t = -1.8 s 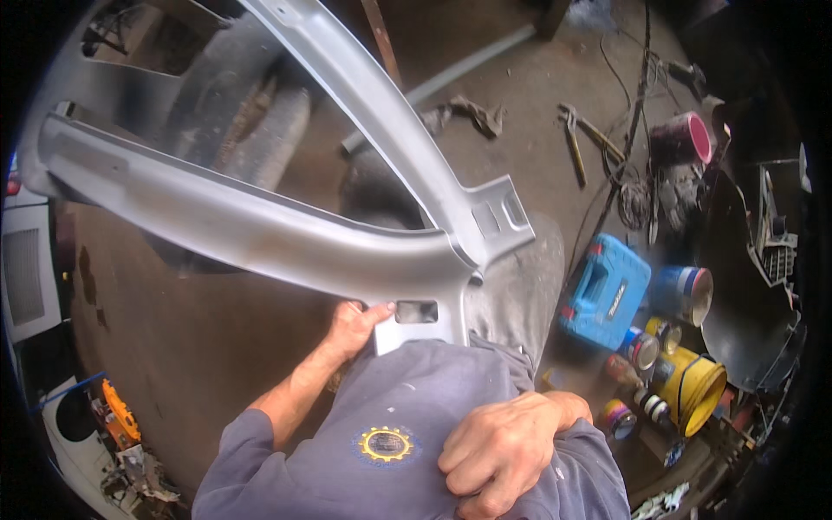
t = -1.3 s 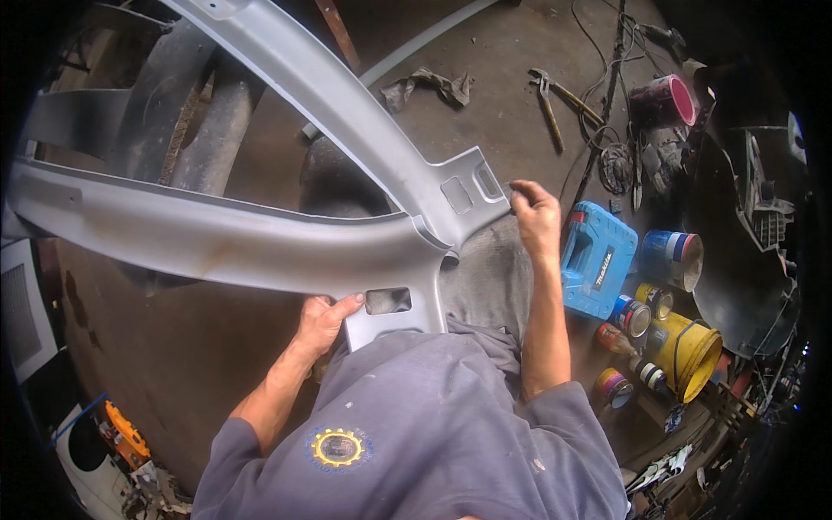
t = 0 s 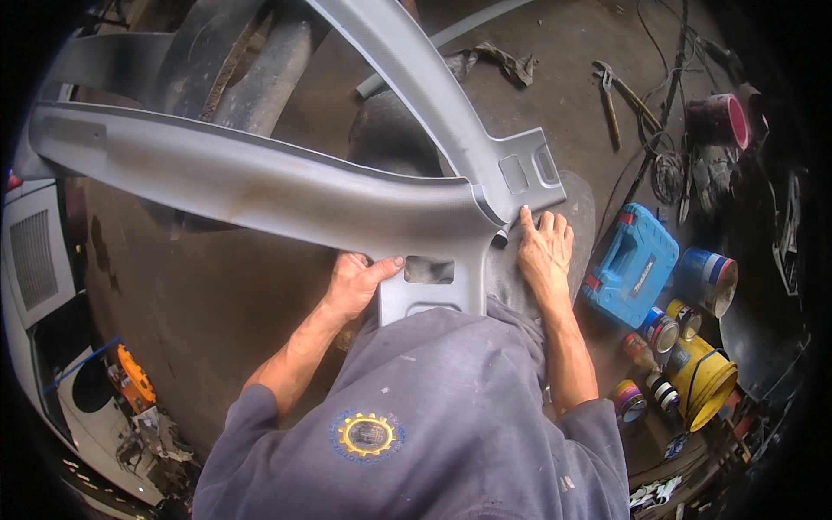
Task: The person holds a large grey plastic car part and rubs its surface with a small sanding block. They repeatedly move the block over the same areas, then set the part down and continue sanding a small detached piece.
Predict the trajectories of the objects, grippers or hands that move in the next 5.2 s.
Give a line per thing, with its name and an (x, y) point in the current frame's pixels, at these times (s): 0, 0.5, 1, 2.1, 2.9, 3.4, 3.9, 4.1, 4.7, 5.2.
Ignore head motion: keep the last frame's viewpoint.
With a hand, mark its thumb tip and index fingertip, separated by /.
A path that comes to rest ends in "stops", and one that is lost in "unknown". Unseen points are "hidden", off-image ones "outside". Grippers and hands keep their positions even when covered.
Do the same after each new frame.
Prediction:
small grey plastic cover piece: (512, 174) (512, 174) (512, 174) (512, 174) (512, 174) (512, 174) (512, 174) (512, 174) (543, 172) (483, 245)
left hand: (401, 264)/(402, 251) (397, 252)/(395, 227) (391, 253)/(393, 237) (395, 252)/(396, 240) stops
right hand: (533, 236)/(528, 208) (531, 236)/(526, 207) (528, 234)/(524, 208) (527, 237)/(526, 209) (529, 235)/(527, 209) (529, 235)/(527, 209) (525, 201)/(540, 184) (516, 191)/(531, 178) (554, 184)/(554, 181) (514, 247)/(513, 232)

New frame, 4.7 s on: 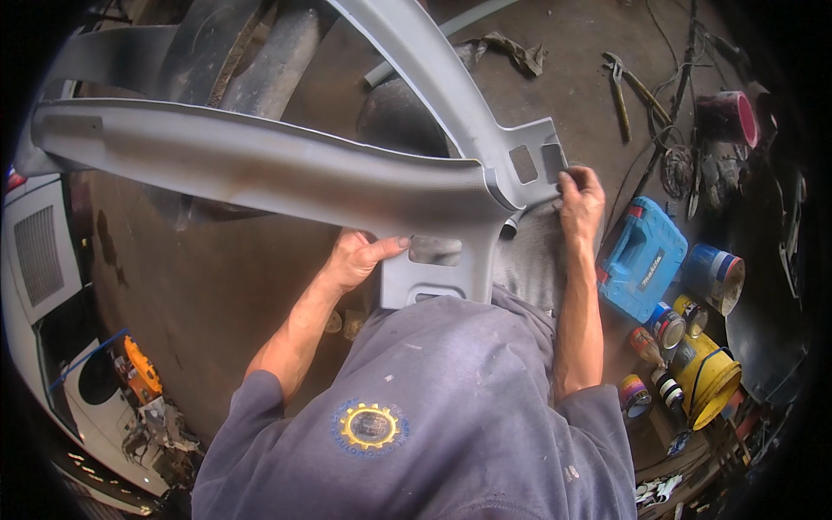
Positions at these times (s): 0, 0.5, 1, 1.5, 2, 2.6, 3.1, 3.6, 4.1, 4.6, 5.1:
grey plastic pillar trim panel: (283, 169) (285, 172) (289, 168) (289, 172) (295, 174) (291, 176) (294, 178) (298, 179) (298, 178) (292, 179) (209, 150)
small grey plastic cover piece: (553, 162) (492, 234) (439, 248) (434, 253) (437, 253) (436, 258) (437, 260) (440, 259) (439, 260) (441, 260) (407, 245)
left hand: (405, 243)/(406, 227) (407, 243)/(408, 227) (412, 250)/(411, 226) (416, 256)/(415, 236) (412, 256)/(413, 236) (410, 260)/(414, 248) (412, 264)/(412, 261) (419, 259)/(413, 258) (411, 256)/(415, 257) (414, 266)/(416, 255) (388, 248)/(390, 241)
right hand: (563, 175)/(564, 172) (524, 237)/(523, 222) (472, 246)/(463, 232) (463, 249)/(458, 239) (482, 248)/(497, 224) (463, 257)/(471, 229) (460, 260)/(471, 228) (465, 261)/(475, 228) (463, 262)/(476, 230) (478, 261)/(506, 226) (466, 251)/(446, 240)

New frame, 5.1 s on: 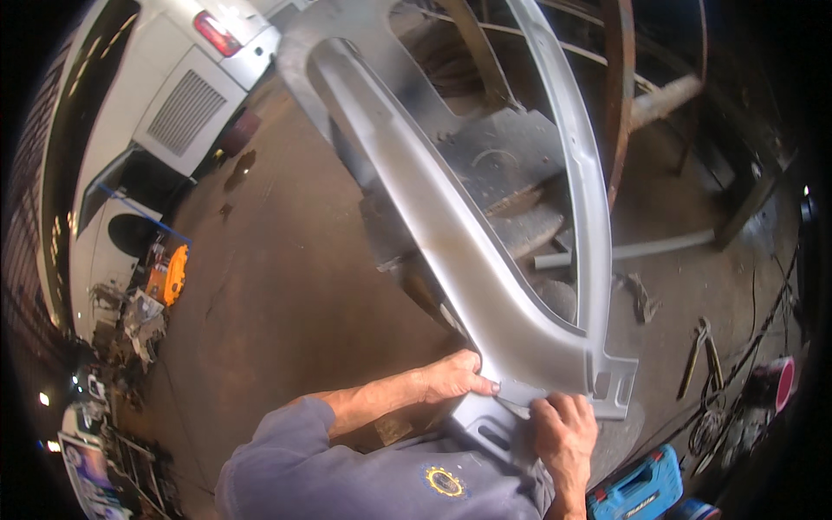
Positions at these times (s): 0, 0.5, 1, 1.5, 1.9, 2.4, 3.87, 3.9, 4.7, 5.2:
grey plastic pillar trim panel: (449, 240) (466, 214) (475, 207) stops
grey plastic pillar trim panel: (588, 208) (588, 208) (588, 208) (588, 208) (594, 237) (652, 241) (607, 299) stops
small grey plastic cover piece: (520, 394) (652, 381) (615, 389) (558, 347) (583, 307) (642, 345) (463, 377) (464, 383) (621, 512) (619, 490)
left hand: (500, 389)/(499, 385) (410, 245)/(436, 261) (464, 350)/(472, 343) (565, 352)/(563, 350) (586, 314)/(575, 325) (649, 353)/(652, 358) (470, 370)/(470, 366) (472, 380)/(470, 376) outside/(621, 512) (611, 504)/(612, 497)
right hand: (544, 420)/(539, 405) (647, 419)/(656, 406) (608, 415)/(618, 413) (598, 452)/(612, 448) (622, 388)/(633, 384) (712, 445)/(718, 435) outside outside outside outside

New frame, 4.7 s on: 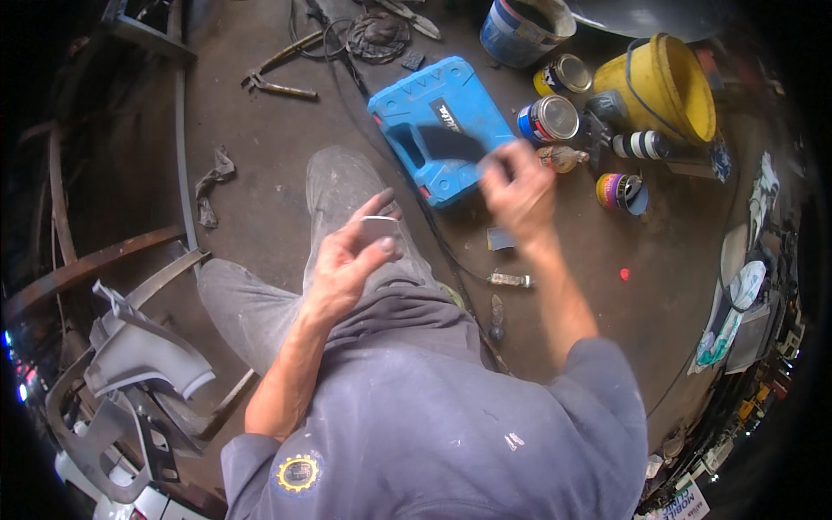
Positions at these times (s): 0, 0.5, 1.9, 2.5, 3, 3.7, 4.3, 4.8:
small grey plastic cover piece: (380, 226) (345, 239) (262, 276) (267, 267) (262, 273) (270, 267) (276, 261) (279, 269)
dark sandpaper sheet: (451, 144) (482, 164) (441, 209) stops
small grey sanding pad: (501, 238) (501, 238) (243, 272) (241, 268) (253, 241) (252, 312) (255, 262) (251, 300)
left hand: (387, 241)/(391, 215) (360, 250)/(365, 235) (268, 278)/(258, 261) (271, 280)/(259, 265) (268, 285)/(254, 270) (278, 282)/(269, 271) (281, 278)/(273, 266) (285, 280)/(282, 277)
right hand: (487, 162)/(492, 154) (503, 181)/(523, 174) (282, 271)/(231, 273) (271, 282)/(228, 279) (291, 249)/(244, 235) (283, 284)/(238, 275) (292, 271)/(242, 257) (286, 273)/(241, 257)

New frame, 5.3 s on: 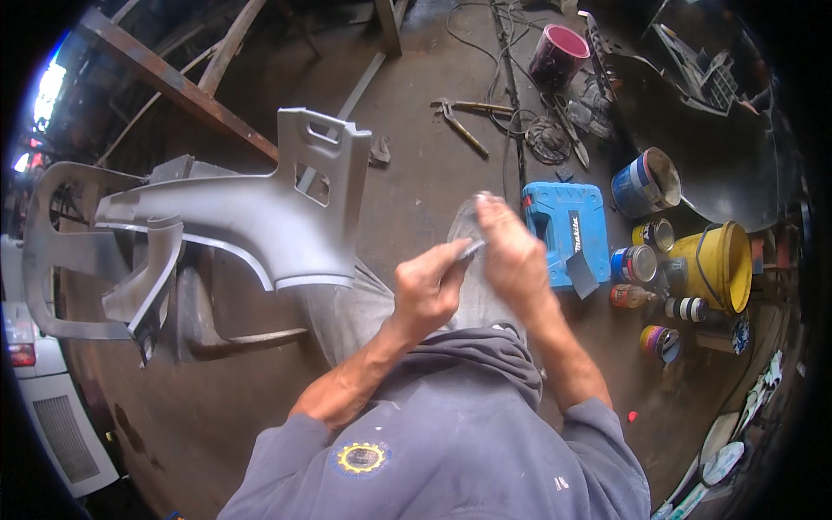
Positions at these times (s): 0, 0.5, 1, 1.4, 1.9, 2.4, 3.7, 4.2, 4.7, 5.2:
small grey plastic cover piece: (471, 250) hidden hidden hidden (466, 253) (455, 250) (450, 232) (448, 223) (461, 235) (457, 225)
small grey sanding pad: (478, 217) (432, 258) (460, 234) (438, 256) (467, 229) (512, 219) (467, 226) (463, 238) (471, 227) (467, 230)
left hand: (461, 260)/(469, 245) (456, 264)/(462, 255) (460, 255)/(467, 244) (459, 259)/(460, 252) (458, 269)/(467, 254) (456, 262)/(463, 244) (453, 239)/(458, 232) (454, 228)/(459, 230) (468, 239)/(473, 229) (465, 238)/(472, 227)
right hand: (493, 242)/(481, 205) (466, 260)/(451, 223) (487, 250)/(479, 208) (470, 255)/(462, 219) (472, 260)/(462, 224) (517, 238)/(509, 200) (468, 248)/(471, 208) (463, 271)/(464, 221) (476, 262)/(475, 210) (471, 250)/(471, 208)

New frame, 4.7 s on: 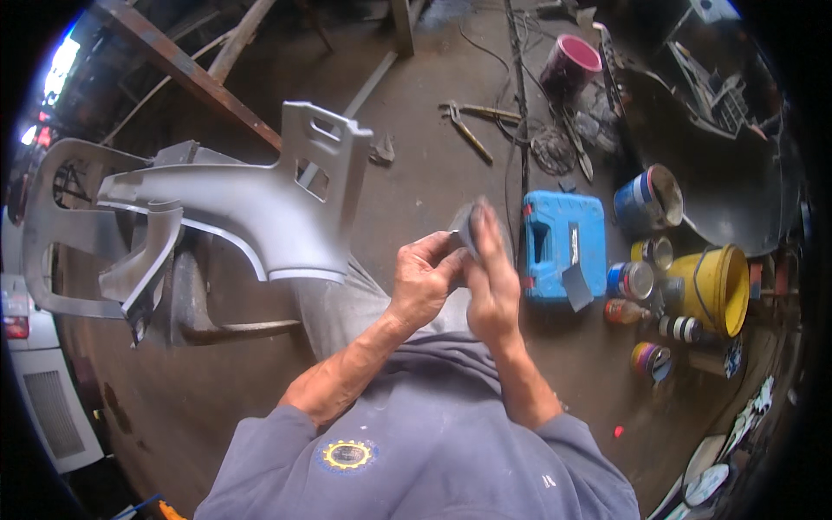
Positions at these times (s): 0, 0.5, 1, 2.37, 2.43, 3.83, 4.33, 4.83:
small grey plastic cover piece: (460, 239) (456, 228) (456, 230) (454, 214) (450, 216) (453, 195) (446, 172) (497, 209)
small grey sanding pad: (471, 231) (465, 234) (519, 248) (465, 221) (464, 205) (464, 221) (478, 265) (534, 204)
left hand: (466, 243)/(472, 233) (463, 242)/(471, 231) (462, 225)/(465, 215) (457, 208)/(462, 204) (459, 216)/(464, 214) (463, 202)/(468, 191) (451, 164)/(458, 162) (500, 217)/(501, 207)
right hand: (473, 267)/(475, 215) (469, 255)/(472, 213) (508, 275)/(516, 230) (476, 258)/(488, 212) (461, 230)/(471, 180) (474, 247)/(470, 204) (487, 292)/(483, 250) (546, 231)/(537, 192)

